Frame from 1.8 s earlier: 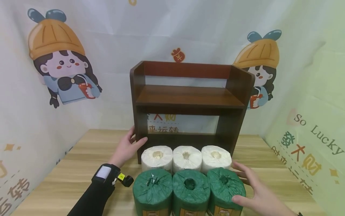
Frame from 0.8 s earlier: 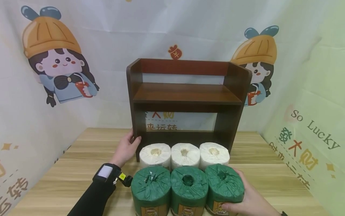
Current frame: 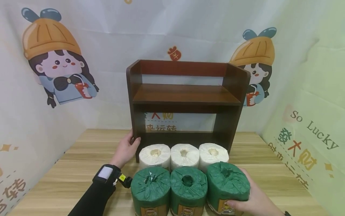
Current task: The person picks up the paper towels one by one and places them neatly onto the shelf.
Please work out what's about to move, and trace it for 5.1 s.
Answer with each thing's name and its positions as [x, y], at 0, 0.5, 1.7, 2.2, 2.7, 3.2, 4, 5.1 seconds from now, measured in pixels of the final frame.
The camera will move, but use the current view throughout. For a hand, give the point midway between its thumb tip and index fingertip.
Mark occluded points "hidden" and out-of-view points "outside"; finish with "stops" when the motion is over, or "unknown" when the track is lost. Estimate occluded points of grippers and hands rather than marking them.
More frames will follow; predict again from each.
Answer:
green-wrapped paper roll: [227, 188] [229, 183] [230, 121] [228, 103] [225, 91] [220, 90] [218, 85] [217, 80]
right hand: [220, 177] [223, 172] [227, 113] [225, 97] [223, 85] [217, 85] [214, 87] [214, 86]

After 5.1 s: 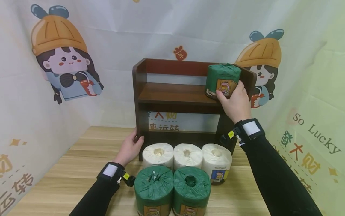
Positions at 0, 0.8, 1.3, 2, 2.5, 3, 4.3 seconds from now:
right hand: [219, 87] [223, 92] [219, 108] [201, 157] [195, 175] [191, 180] [189, 183]

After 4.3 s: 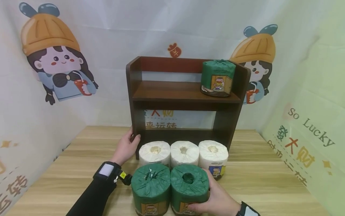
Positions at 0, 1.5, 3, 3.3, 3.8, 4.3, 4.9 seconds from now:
green-wrapped paper roll: [189, 190] [195, 158] [192, 99] [193, 89] [190, 85] [188, 84] [187, 81]
right hand: [186, 180] [195, 148] [192, 93] [193, 83] [190, 81] [189, 81] [188, 87]

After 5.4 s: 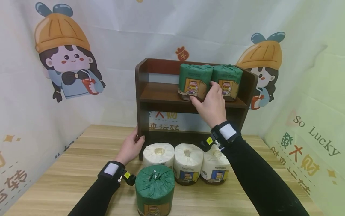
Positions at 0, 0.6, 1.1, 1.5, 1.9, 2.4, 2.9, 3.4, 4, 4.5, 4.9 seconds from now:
right hand: [195, 91] [195, 94] [197, 96] [198, 104] [193, 119] [177, 146] [166, 167] [160, 177] [155, 181] stops

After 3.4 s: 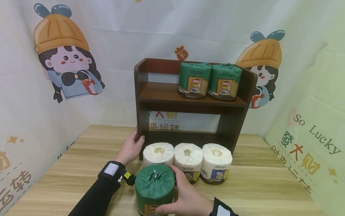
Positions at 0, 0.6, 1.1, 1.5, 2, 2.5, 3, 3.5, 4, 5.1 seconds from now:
green-wrapped paper roll: [155, 190] [156, 191] [156, 191] [156, 191] [157, 191] [157, 189] [159, 184] [160, 169] [163, 148] [164, 95]
right hand: [160, 177] [155, 181] [153, 183] [155, 182] [156, 182] [156, 181] [159, 173] [161, 160] [163, 138] [168, 93]

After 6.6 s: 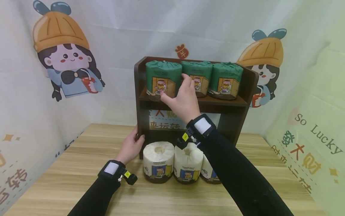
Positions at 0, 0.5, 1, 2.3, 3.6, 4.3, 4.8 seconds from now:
left hand: [142, 127] [142, 127] [142, 126] [152, 140] [152, 152] [154, 156] [153, 155]
right hand: [168, 85] [162, 93] [162, 94] [210, 106] [226, 129] stops

